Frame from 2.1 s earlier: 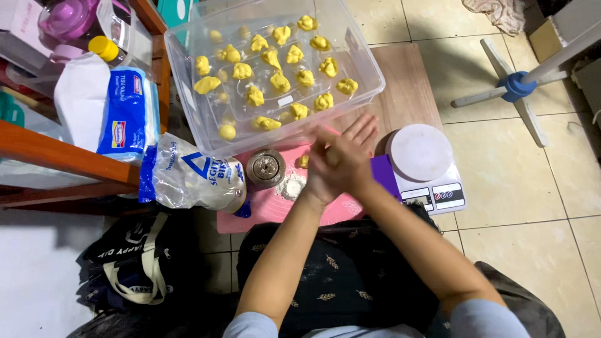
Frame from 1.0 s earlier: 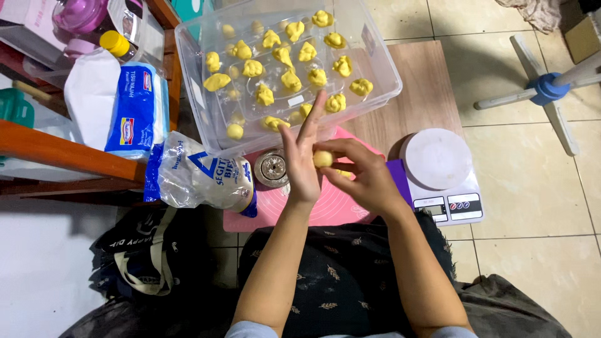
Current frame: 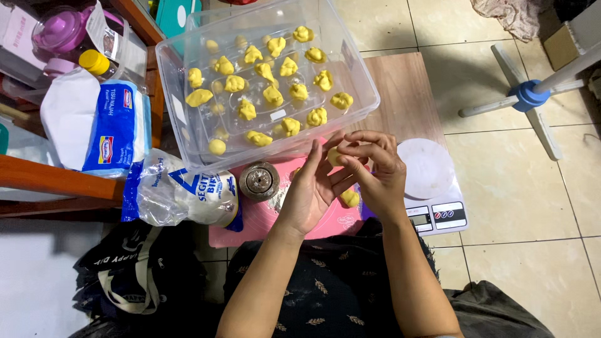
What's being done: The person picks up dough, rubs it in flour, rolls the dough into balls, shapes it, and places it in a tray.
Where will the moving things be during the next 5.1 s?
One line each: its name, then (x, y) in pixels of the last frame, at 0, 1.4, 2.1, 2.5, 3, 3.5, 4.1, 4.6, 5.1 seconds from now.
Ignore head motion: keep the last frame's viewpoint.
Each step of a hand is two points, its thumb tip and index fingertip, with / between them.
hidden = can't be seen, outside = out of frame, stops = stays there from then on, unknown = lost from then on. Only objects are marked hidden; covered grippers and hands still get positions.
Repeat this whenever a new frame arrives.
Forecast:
yellow dough ball: (335, 156) (328, 152) (337, 140) (335, 143) (318, 155) (304, 183) (295, 202) (228, 119) (212, 119)
left hand: (316, 141)/(343, 134) (321, 144)/(331, 129) (298, 154)/(314, 114) (290, 151)/(324, 126) (300, 191)/(293, 131) (197, 171)/(232, 128) (132, 193)/(176, 139) (149, 181)/(158, 149) (138, 181)/(152, 151)
right hand: (338, 159)/(341, 148) (325, 160)/(338, 141) (331, 154)/(345, 129) (335, 151)/(341, 125) (323, 161)/(332, 143) (297, 203)/(298, 208) (296, 202)/(295, 194) (237, 121)/(237, 105) (216, 122)/(213, 117)

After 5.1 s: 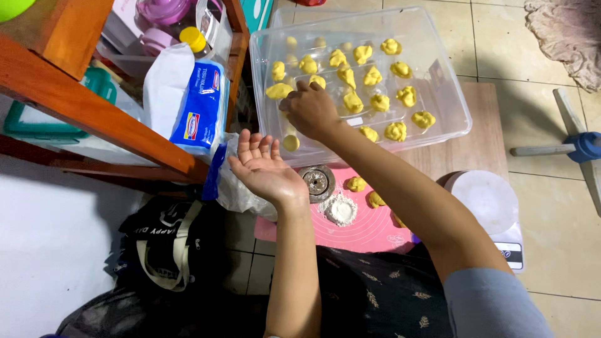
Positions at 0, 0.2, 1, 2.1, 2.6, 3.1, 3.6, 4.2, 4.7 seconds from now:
left hand: (228, 161)/(245, 134) (231, 159)/(246, 133) (244, 152)/(259, 128) (377, 151)/(426, 137) (388, 159)/(423, 154) (399, 167)/(442, 166) (388, 151)/(441, 148) (386, 153)/(439, 158) (382, 159)/(435, 155)
right hand: (289, 116)/(287, 111) (289, 109)/(288, 108) (284, 80)/(284, 76) (396, 189)/(385, 179) (391, 190)/(385, 174) (422, 171)/(411, 154) (375, 209)/(375, 197) (375, 192)/(370, 184) (394, 179)/(396, 170)

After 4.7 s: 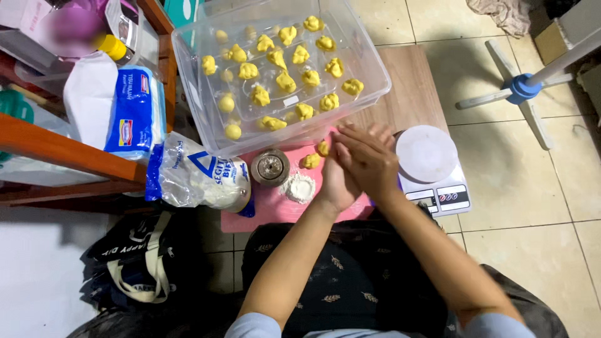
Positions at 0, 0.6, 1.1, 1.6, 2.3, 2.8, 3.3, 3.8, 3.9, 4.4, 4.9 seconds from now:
yellow dough ball: hidden hidden hidden hidden hidden (350, 156) (337, 173) (352, 152) (337, 172) (352, 155) (341, 171)
left hand: (314, 128)/(363, 116) (328, 124)/(358, 129) (305, 120)/(351, 105) (314, 123)/(357, 111) (318, 123)/(369, 113) (303, 124)/(347, 105) (311, 121)/(354, 101) (317, 122)/(359, 107) (310, 114)/(352, 99) (317, 125)/(360, 107) (308, 122)/(354, 102)
right hand: (334, 146)/(333, 137) (331, 145)/(334, 134) (315, 177)/(316, 167) (329, 146)/(332, 136) (312, 170)/(317, 151) (331, 155)/(339, 133) (308, 179)/(318, 156) (328, 144)/(339, 123) (311, 176)/(323, 153) (335, 149)/(344, 127) (322, 179)/(330, 159)

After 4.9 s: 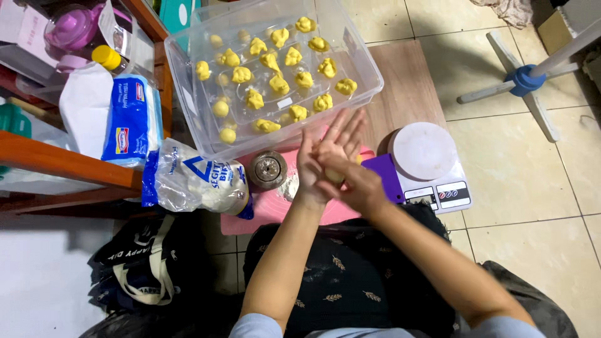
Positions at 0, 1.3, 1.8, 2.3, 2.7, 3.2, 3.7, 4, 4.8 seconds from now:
yellow dough ball: (334, 174) (336, 174) (345, 164) (338, 165) (344, 164) (340, 180) (347, 171) (348, 169) (338, 161)
left hand: (300, 127)/(345, 105) (298, 128)/(338, 105) (311, 129)/(356, 117) (299, 127)/(338, 106) (321, 140)/(364, 121) (301, 136)/(343, 111) (319, 135)/(360, 111) (322, 134)/(362, 110) (331, 133)/(330, 131)
right hand: (316, 182)/(323, 162) (312, 183)/(317, 159) (316, 161)/(326, 141) (331, 168)/(337, 152) (309, 190)/(317, 163) (325, 189)/(335, 168) (319, 169)/(327, 143) (324, 163)/(330, 142) (321, 164)/(326, 146)

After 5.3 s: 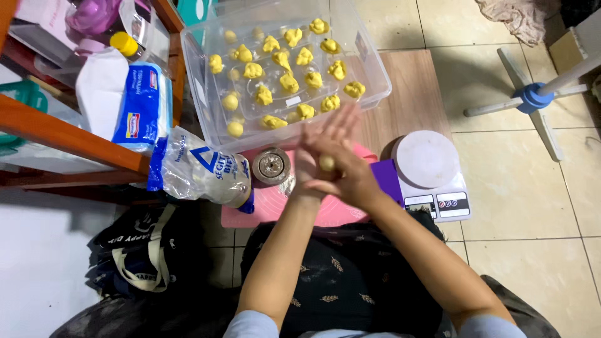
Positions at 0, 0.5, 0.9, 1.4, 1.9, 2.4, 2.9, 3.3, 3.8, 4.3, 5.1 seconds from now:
yellow dough ball: (327, 162) (316, 156) (346, 134) (352, 131) (348, 138) (345, 131) (343, 128) (347, 126) (341, 131) (274, 114) (301, 126)
left hand: (296, 132)/(334, 102) (275, 118)/(322, 97) (318, 114)/(333, 108) (346, 126)/(354, 124) (344, 119)/(357, 125) (343, 123)/(338, 106) (336, 119)/(345, 116) (344, 122)/(350, 109) (336, 118)/(346, 110) (261, 114)/(264, 98) (270, 125)/(276, 98)
right hand: (337, 140)/(349, 110) (313, 174)/(317, 138) (342, 144)/(348, 119) (350, 133)/(353, 114) (366, 122)/(350, 118) (349, 128)/(345, 115) (372, 128)/(371, 93) (349, 130)/(357, 120) (360, 126)/(372, 103) (307, 58)/(303, 30) (303, 136)/(306, 115)

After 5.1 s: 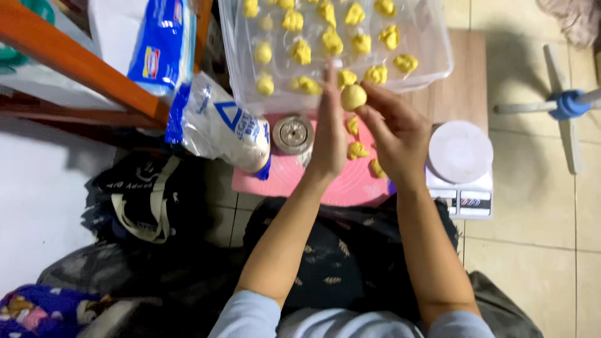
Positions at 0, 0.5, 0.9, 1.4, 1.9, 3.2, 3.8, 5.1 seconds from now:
yellow dough ball: (353, 97) (312, 162) (317, 163) (336, 133) (259, 27) (262, 22) stops
yellow dough piece: (251, 8) (251, 8) (251, 8) (251, 8) (251, 8) outside hidden hidden
left hand: (326, 90)/(328, 59) (201, 95)/(217, 58) (197, 96)/(211, 62) (209, 97)/(220, 73) (204, 100)/(214, 80) (234, 85)/(249, 63) (317, 75)/(363, 54) (349, 97)/(396, 91)
right hand: (357, 109)/(366, 85) (312, 165)/(308, 164) (316, 166)/(309, 159) (350, 133)/(344, 120) (259, 22)/(246, 8) outside (367, 117)/(349, 101) (352, 149)/(356, 138)

